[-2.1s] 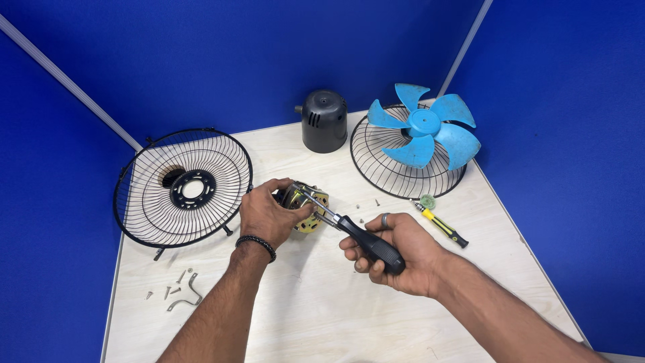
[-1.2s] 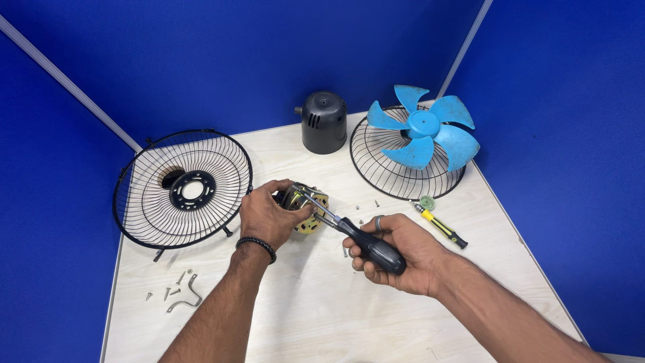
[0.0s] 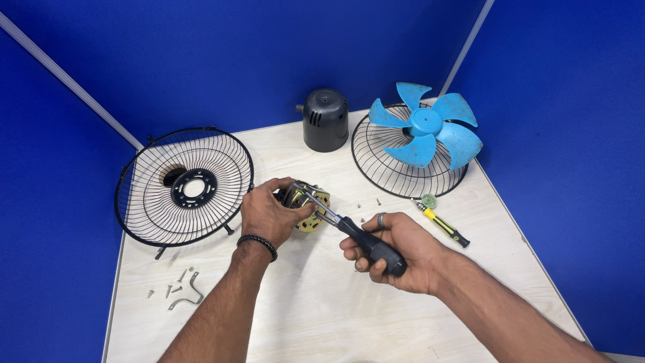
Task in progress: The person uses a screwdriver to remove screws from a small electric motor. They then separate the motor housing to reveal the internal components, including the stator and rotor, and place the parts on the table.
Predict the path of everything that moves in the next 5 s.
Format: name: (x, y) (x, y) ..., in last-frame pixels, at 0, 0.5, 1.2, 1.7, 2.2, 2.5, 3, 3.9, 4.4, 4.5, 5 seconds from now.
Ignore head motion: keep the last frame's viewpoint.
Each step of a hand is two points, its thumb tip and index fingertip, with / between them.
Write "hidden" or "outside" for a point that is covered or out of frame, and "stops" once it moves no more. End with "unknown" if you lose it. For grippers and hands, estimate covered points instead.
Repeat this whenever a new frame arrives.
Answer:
right hand: (369, 225)/(347, 247) (361, 219)/(350, 241) (359, 229)/(358, 237) (364, 223)/(345, 238) (371, 222)/(348, 243) (363, 225)/(356, 235) (363, 220)/(346, 240) (358, 224)/(353, 234) (357, 220)/(352, 230) (355, 223)/(351, 222) (364, 213)/(354, 224)

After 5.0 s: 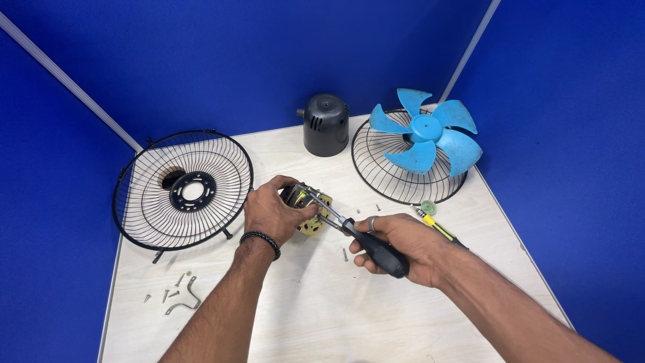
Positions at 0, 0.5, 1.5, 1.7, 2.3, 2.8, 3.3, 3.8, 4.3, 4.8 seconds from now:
black-handled screwdriver: (359, 235) (362, 232) (366, 239) (370, 241) (358, 210) (318, 185) (311, 179) (336, 169) (335, 171) (330, 177)
left hand: (317, 212)/(296, 190) (319, 208)/(298, 188) (320, 209)/(296, 188) (320, 211)/(295, 190) (322, 215)/(296, 191) (315, 218)/(293, 194) (316, 210)/(297, 188) (329, 204)/(309, 185) (328, 207)/(314, 187) (324, 208)/(311, 189)
right hand: (364, 224)/(354, 235) (369, 222)/(351, 239) (362, 240)/(359, 237) (367, 238)/(362, 237) (347, 220)/(342, 218) (312, 204)/(321, 201) (315, 196)/(320, 194) (324, 185)/(329, 194) (326, 187)/(333, 194) (329, 194)/(335, 196)

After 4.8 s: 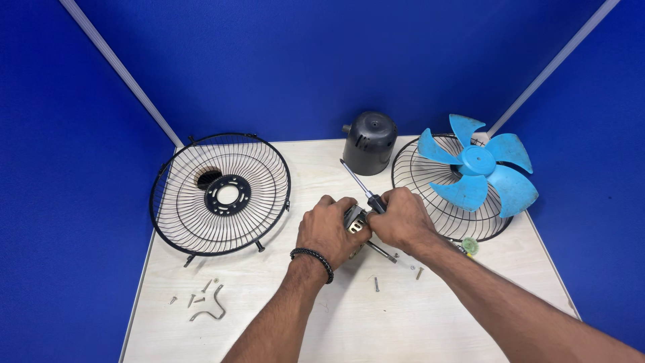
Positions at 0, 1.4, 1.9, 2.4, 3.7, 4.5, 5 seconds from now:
black-handled screwdriver: (376, 203) (400, 243) (418, 259) (423, 262) (399, 273) (410, 273) (413, 270)
left hand: (366, 236)/(353, 212) (375, 210)/(372, 213) (401, 264)/(394, 261) (404, 271)/(397, 275) (364, 244)/(337, 205) (368, 226)/(349, 202) (372, 232)/(356, 201)
right hand: (373, 220)/(379, 223) (394, 254)/(393, 258) (410, 275)/(421, 276) (421, 278)/(425, 278) (398, 287)/(394, 279) (406, 275)/(397, 283) (411, 271)/(396, 272)

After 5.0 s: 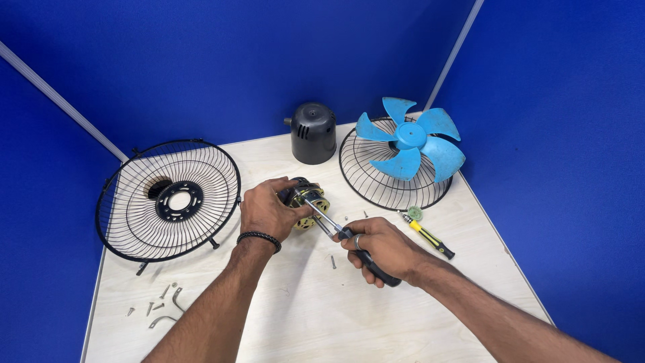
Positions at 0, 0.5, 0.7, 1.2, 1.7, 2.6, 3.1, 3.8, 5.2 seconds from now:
black-handled screwdriver: (352, 241) (348, 241) (344, 239) (337, 240) (344, 236) (342, 237) (341, 234) (341, 236) (334, 239)
left hand: (313, 215)/(295, 189) (313, 218)/(299, 186) (310, 214)/(297, 184) (308, 216)/(294, 187) (309, 217)/(297, 189) (305, 215)/(290, 189) (303, 215)/(288, 191) (303, 216)/(288, 192) (298, 220)/(277, 197)
right hand: (348, 242)/(338, 247) (357, 234)/(340, 255) (345, 232)/(334, 250) (336, 246)/(329, 257) (349, 239)/(353, 266) (356, 234)/(344, 258) (338, 243)/(342, 244) (344, 230)/(341, 244) (345, 231)/(332, 254)

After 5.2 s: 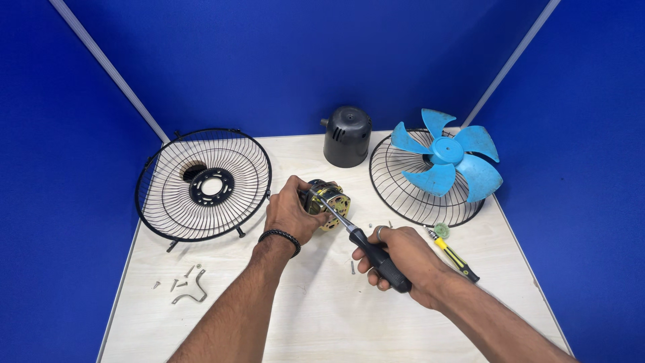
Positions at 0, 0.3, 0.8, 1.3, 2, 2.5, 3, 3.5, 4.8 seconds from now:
black-handled screwdriver: (363, 242) (357, 243) (356, 241) (359, 241) (360, 245) (359, 249) (354, 252) (360, 248) (364, 240)
right hand: (375, 236)/(359, 257) (360, 249)/(358, 256) (369, 238)/(355, 256) (371, 233)/(358, 255) (370, 234)/(356, 261) (350, 249)/(356, 252) (356, 251)/(351, 260) (364, 238)/(350, 256) (365, 236)/(362, 254)

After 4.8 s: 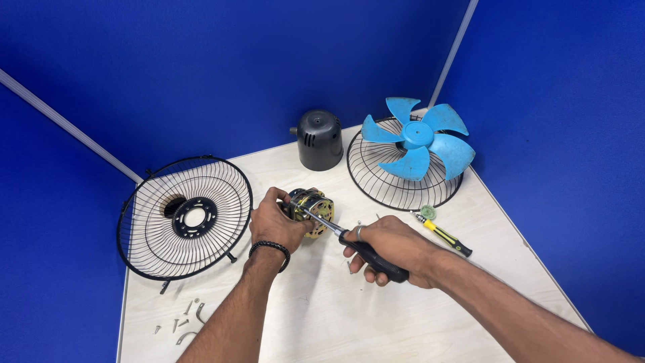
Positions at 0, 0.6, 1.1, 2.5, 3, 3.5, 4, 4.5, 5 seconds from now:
black-handled screwdriver: (353, 242) (350, 239) (348, 231) (364, 233) (369, 237) (372, 237) (382, 254) stops
left hand: (316, 225)/(291, 205) (316, 221)/(293, 201) (317, 221)/(295, 200) (320, 217)/(294, 197) (317, 215)/(293, 196) (303, 211)/(295, 197) (305, 208)/(294, 203) (303, 206)/(297, 199) (304, 203)/(306, 195)
right hand: (352, 238)/(353, 256) (345, 236)/(351, 247) (346, 238)/(349, 237) (368, 250)/(370, 239) (372, 255)/(375, 243) (378, 245)/(373, 247) (385, 258)/(383, 265) (388, 266)/(393, 269) (386, 266)/(391, 268)

